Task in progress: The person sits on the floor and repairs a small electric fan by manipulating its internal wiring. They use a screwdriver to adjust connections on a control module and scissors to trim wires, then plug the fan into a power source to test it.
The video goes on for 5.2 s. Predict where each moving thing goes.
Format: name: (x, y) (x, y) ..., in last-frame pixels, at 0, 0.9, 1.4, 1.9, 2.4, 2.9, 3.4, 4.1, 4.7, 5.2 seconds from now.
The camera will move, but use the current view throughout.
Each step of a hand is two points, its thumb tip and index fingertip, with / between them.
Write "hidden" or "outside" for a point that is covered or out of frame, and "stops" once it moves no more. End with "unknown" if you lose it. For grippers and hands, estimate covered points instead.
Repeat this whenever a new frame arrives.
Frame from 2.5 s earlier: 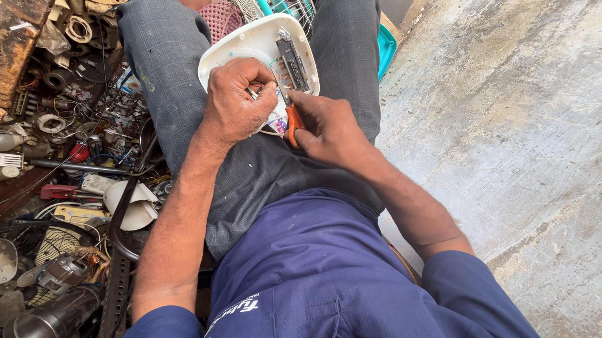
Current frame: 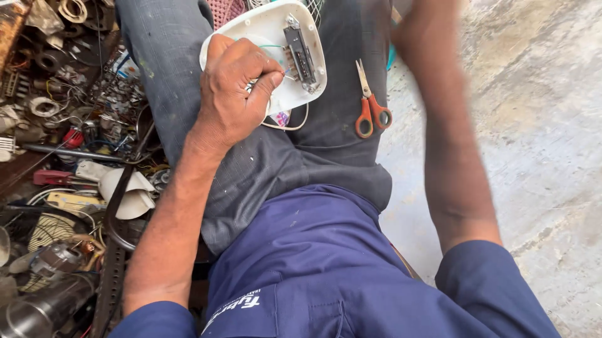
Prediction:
white and teal table fan: (273, 54) (264, 52) (264, 47) (266, 63) (263, 48) (264, 58) (263, 62) (265, 65) (269, 63) (262, 67)
left hand: (279, 75)/(275, 77) (281, 81)/(276, 78) (274, 78)/(272, 72) (227, 29)/(220, 37) (283, 83)/(279, 75) (272, 78)/(270, 74) (254, 74)/(250, 71) (257, 83)/(258, 83) (269, 71)/(267, 72) (260, 83)/(259, 60)
right hand: (385, 18)/outside (293, 77)/(296, 65) (284, 80)/(285, 72) (291, 91)/(294, 87) (294, 81)/(292, 73) (292, 87)/(294, 65) (305, 75)/(313, 62) (307, 73)/(314, 56) (302, 69)/(312, 54) (301, 72)/(313, 59)

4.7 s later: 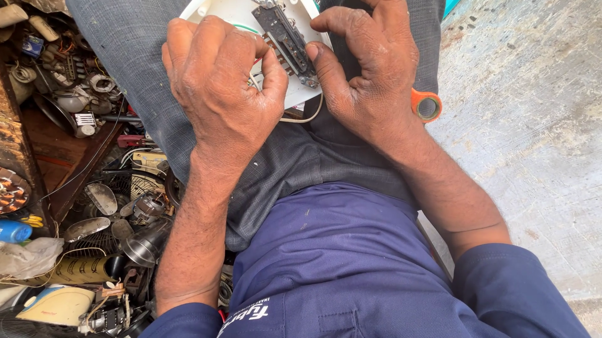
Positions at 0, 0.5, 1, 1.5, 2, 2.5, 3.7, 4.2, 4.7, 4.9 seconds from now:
white and teal table fan: (265, 45) (257, 52) (254, 56) (256, 51) (263, 48) (268, 44) (271, 54) (276, 55) (282, 58) (282, 61)
left hand: (270, 51)/(263, 57) (261, 68)/(249, 46) (264, 54)/(237, 29) (271, 54)/(238, 23) (276, 38)/(224, 11) (277, 38)/(230, 3) (274, 43)/(254, 41) (282, 37)/(261, 17) (284, 29)/(277, 29) (285, 37)/(264, 52)
right hand: (312, 43)/(319, 24) (310, 46)/(322, 30) (314, 46)/(334, 3) (290, 76)/(290, 57) (278, 108)/(268, 71) (271, 90)/(270, 96) (297, 84)/(297, 67) (299, 49)/(330, 4) (301, 47)/(331, 7) (302, 47)/(332, 9)

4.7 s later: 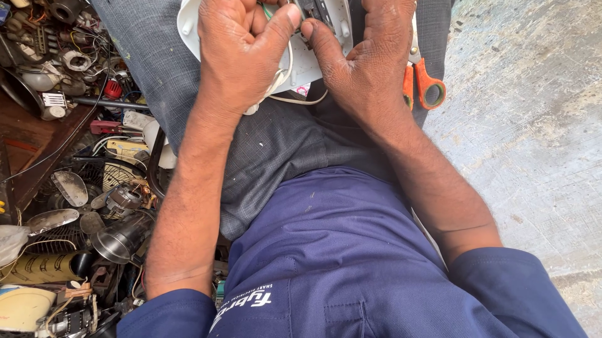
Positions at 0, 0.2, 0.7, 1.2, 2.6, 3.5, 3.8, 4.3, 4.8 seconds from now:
white and teal table fan: (290, 38) (290, 40) (293, 40) (293, 41) (296, 47) (310, 43) (310, 44) (298, 44) (303, 46)
left hand: (294, 7)/(287, 7) (295, 16)/(273, 29) (291, 20)/(278, 20) (290, 19)/(279, 24) (287, 28)/(287, 3) (280, 23)/(270, 3) (282, 13)/(274, 21) (271, 40)/(273, 13) (278, 27)/(281, 4)

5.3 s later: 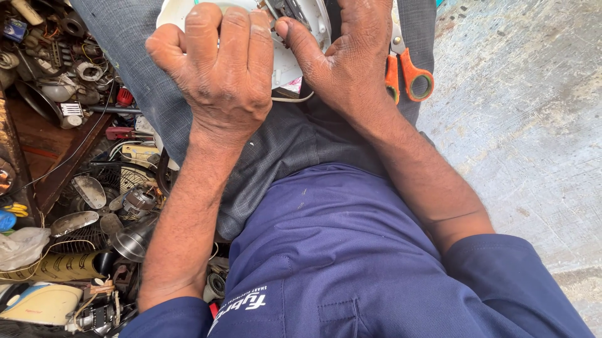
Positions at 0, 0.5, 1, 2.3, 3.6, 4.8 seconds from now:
orange-handled scissors: (403, 58) (403, 58) (403, 58) (316, 94) hidden hidden
white and teal table fan: (277, 39) (275, 34) (247, 0) (246, 21) outside outside
white power cord: (295, 100) (295, 100) (295, 100) (295, 100) (295, 100) outside
left hand: (259, 29)/(255, 12) (263, 24)/(252, 27) (272, 29)/(263, 42) (326, 124)/(307, 70) outside outside
right hand: (283, 27)/outside (284, 25)/outside (290, 24)/outside (350, 34)/(350, 3) outside outside

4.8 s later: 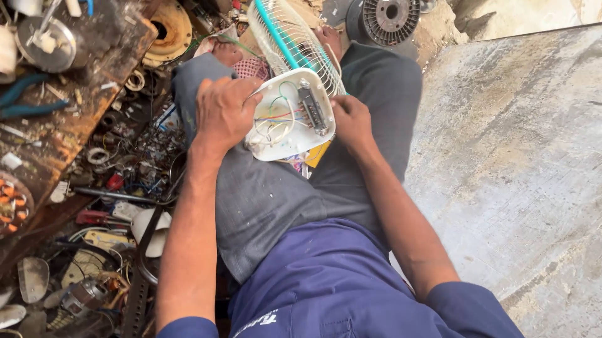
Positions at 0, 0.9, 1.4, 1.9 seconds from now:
white power cord: (337, 80) (446, 160) (403, 218) (326, 207)
left hand: (260, 95)/(259, 87) (255, 93)/(257, 82) (367, 195)/(358, 149) (251, 249)/(262, 239)
right hand: (329, 97)/(327, 96) (502, 43)/(475, 35) (419, 98)/(397, 91) unknown

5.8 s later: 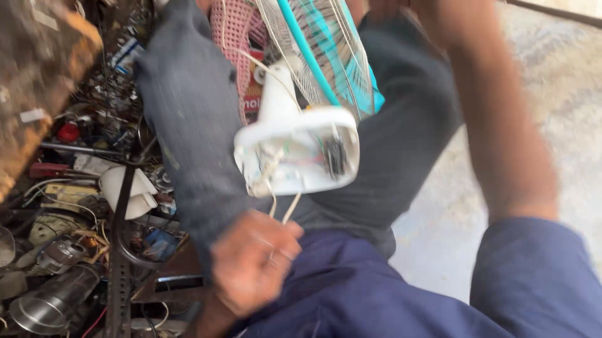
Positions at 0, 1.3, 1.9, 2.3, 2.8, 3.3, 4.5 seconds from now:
white and teal table fan: (296, 141) (290, 136) (281, 134) stops
white power cord: (287, 214) (313, 253) stops
left hand: (293, 240)/(286, 240) (228, 110)/(234, 99) (223, 118)/(230, 105) (226, 121)/(228, 108) (229, 120)/(230, 108) stops

